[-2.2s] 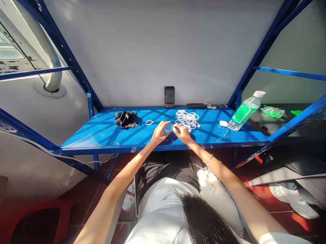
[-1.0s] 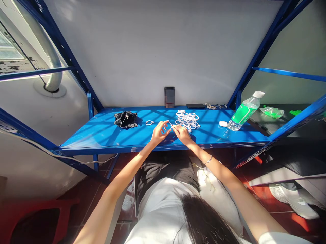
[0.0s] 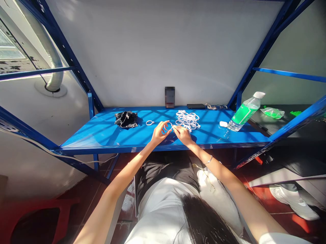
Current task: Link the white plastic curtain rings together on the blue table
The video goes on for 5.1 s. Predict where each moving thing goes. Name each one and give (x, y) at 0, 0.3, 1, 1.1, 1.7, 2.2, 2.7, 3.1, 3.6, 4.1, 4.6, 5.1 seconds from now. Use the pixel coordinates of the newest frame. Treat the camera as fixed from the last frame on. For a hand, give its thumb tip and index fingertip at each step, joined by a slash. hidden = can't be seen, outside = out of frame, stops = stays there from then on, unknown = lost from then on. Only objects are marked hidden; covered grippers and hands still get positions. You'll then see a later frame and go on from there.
left hand: (172, 131)/(170, 121) (172, 130)/(170, 121) (172, 131)/(171, 122) (172, 131)/(171, 122) (172, 131)/(171, 122) (172, 131)/(171, 122) (172, 130)/(171, 122) (173, 133)/(174, 126) (170, 129)/(171, 134) (171, 129)/(170, 135) (170, 128)/(169, 133) (170, 127)/(169, 133)

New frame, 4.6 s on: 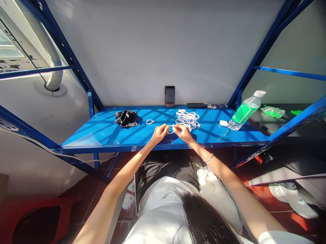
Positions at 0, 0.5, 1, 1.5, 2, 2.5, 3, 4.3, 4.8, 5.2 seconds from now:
left hand: (170, 127)/(169, 132) (170, 126)/(169, 132) (174, 132)/(171, 123) (173, 131)/(171, 122) (174, 132)/(172, 123) (173, 131)/(171, 124) (168, 125)/(170, 132) (172, 131)/(171, 121) stops

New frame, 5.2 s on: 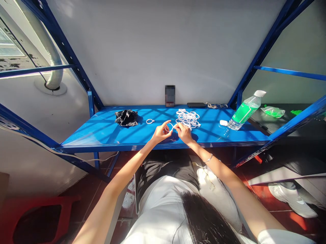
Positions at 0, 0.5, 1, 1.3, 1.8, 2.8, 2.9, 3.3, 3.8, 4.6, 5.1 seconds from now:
left hand: (173, 131)/(172, 121) (173, 131)/(171, 120) (172, 130)/(171, 121) (172, 130)/(170, 121) (172, 131)/(170, 121) (172, 130)/(171, 122) (172, 130)/(171, 122) (172, 130)/(171, 121) (173, 131)/(172, 124) (174, 132)/(176, 128) (170, 128)/(175, 128)

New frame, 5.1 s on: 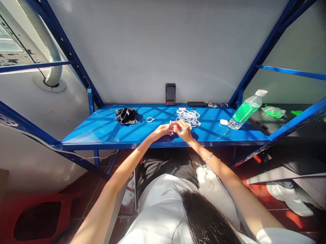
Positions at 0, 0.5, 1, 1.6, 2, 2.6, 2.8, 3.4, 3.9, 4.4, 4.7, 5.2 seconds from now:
white plastic curtain ring: (173, 126) (172, 129) (171, 127) (149, 118) (148, 120) stops
white plastic curtain ring: hidden hidden hidden hidden (179, 120) (177, 121) (174, 123) (167, 130) (168, 129) (168, 128) (168, 127) (168, 125)
left hand: (170, 127)/(176, 127) (171, 125)/(172, 130) (175, 132)/(174, 123) (153, 120)/(152, 116) (152, 122)/(151, 117) (164, 126)/(166, 121) (170, 130)/(171, 128) (171, 132)/(166, 133) (171, 132)/(169, 131) (171, 131)/(170, 129) (172, 130)/(171, 126) (171, 129)/(171, 122)
right hand: (174, 126)/(172, 124) (174, 125)/(172, 123) (175, 124)/(174, 126) (176, 124)/(173, 122) (177, 125)/(175, 121) (174, 129)/(171, 127) (172, 130)/(168, 130) (177, 127)/(175, 124) (173, 127)/(169, 125) (172, 129)/(170, 127) (172, 128)/(170, 127) (173, 126)/(172, 126)

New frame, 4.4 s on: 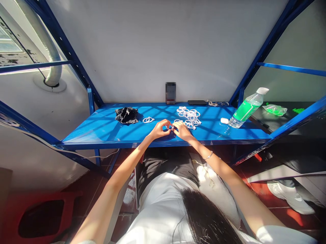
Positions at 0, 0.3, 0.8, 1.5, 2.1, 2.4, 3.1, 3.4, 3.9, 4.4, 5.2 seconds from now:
left hand: (171, 130)/(170, 128) (172, 129)/(171, 125) (172, 128)/(171, 121) (172, 129)/(171, 122) (172, 127)/(170, 119) (171, 127)/(170, 119) (171, 127)/(169, 120) (171, 128)/(169, 121) (171, 127)/(168, 120) (172, 127)/(169, 119) (172, 128)/(167, 126)

